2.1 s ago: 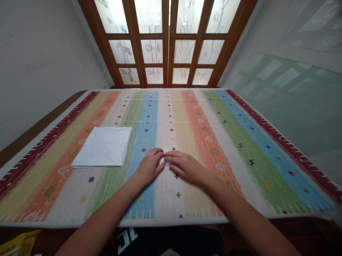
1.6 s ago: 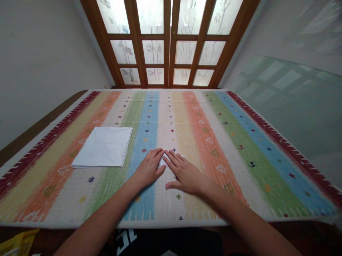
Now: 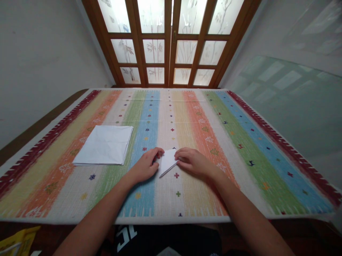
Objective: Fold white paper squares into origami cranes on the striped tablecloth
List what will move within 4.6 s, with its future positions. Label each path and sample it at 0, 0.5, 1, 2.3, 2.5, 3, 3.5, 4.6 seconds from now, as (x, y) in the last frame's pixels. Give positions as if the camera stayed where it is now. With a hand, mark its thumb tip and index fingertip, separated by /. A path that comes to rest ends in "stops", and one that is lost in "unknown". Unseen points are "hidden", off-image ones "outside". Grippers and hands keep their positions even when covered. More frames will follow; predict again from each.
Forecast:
white folded origami paper: (168, 161) (170, 161) (171, 160) (170, 160) (170, 160) (170, 160) (164, 162) (165, 153)
left hand: (156, 164)/(165, 156) (163, 159)/(166, 157) (163, 158)/(163, 153) (167, 164)/(169, 161) (166, 163)/(167, 158) (164, 159)/(166, 159) (171, 159)/(172, 156) (159, 156)/(165, 146)
right hand: (178, 162)/(174, 163) (179, 157)/(176, 160) (176, 156)/(173, 148) (173, 164)/(172, 161) (174, 162)/(176, 158) (174, 160)/(177, 150) (173, 162)/(172, 159) (173, 160)/(169, 151)

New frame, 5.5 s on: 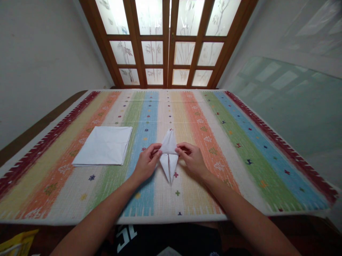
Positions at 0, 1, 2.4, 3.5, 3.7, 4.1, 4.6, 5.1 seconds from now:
left hand: (162, 151)/(164, 148) (163, 154)/(166, 154) (165, 158)/(170, 155) (161, 158)/(165, 157) (161, 160)/(167, 160) (160, 162)/(165, 163) (159, 163)/(164, 163) (157, 165)/(164, 164)
right hand: (174, 149)/(174, 150) (173, 153)/(169, 152) (177, 153)/(172, 148) (173, 161)/(168, 161) (172, 161)/(167, 163) (171, 162)/(163, 155) stops

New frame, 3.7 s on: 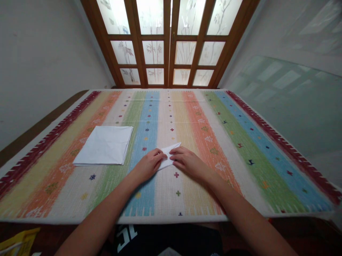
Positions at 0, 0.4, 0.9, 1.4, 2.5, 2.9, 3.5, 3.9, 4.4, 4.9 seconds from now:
left hand: (162, 159)/(168, 160) (161, 162)/(166, 163) (160, 163)/(165, 163) (157, 165)/(164, 164) (161, 168)/(159, 169) (159, 164)/(158, 169) (158, 164)/(156, 169) stops
right hand: (173, 161)/(168, 163) (172, 162)/(163, 155) (170, 162)/(162, 154) (172, 163)/(165, 154) (171, 162)/(170, 164) (170, 161)/(169, 162) (168, 158)/(171, 161) stops

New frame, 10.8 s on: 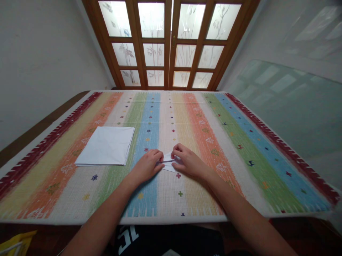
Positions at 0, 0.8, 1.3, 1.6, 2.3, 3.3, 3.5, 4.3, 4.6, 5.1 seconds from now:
right hand: (174, 163)/(172, 160) (176, 164)/(172, 161) (172, 165)/(167, 160) (177, 157)/(173, 161) (173, 169)/(173, 168) (172, 165)/(172, 166) (172, 165)/(171, 167) (173, 158)/(168, 151) (172, 157)/(167, 156) (172, 157)/(167, 156)

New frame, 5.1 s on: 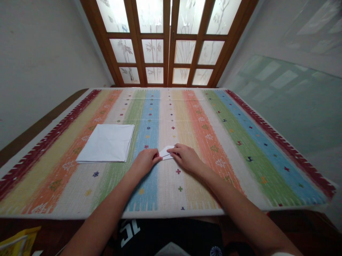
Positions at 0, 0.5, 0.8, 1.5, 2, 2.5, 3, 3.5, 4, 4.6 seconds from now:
left hand: (161, 158)/(158, 161) (157, 158)/(158, 162) (155, 159)/(156, 162) (158, 161)/(165, 164) (165, 159)/(165, 162) (164, 157)/(165, 158) (164, 157)/(166, 158) (164, 157)/(165, 156) stops

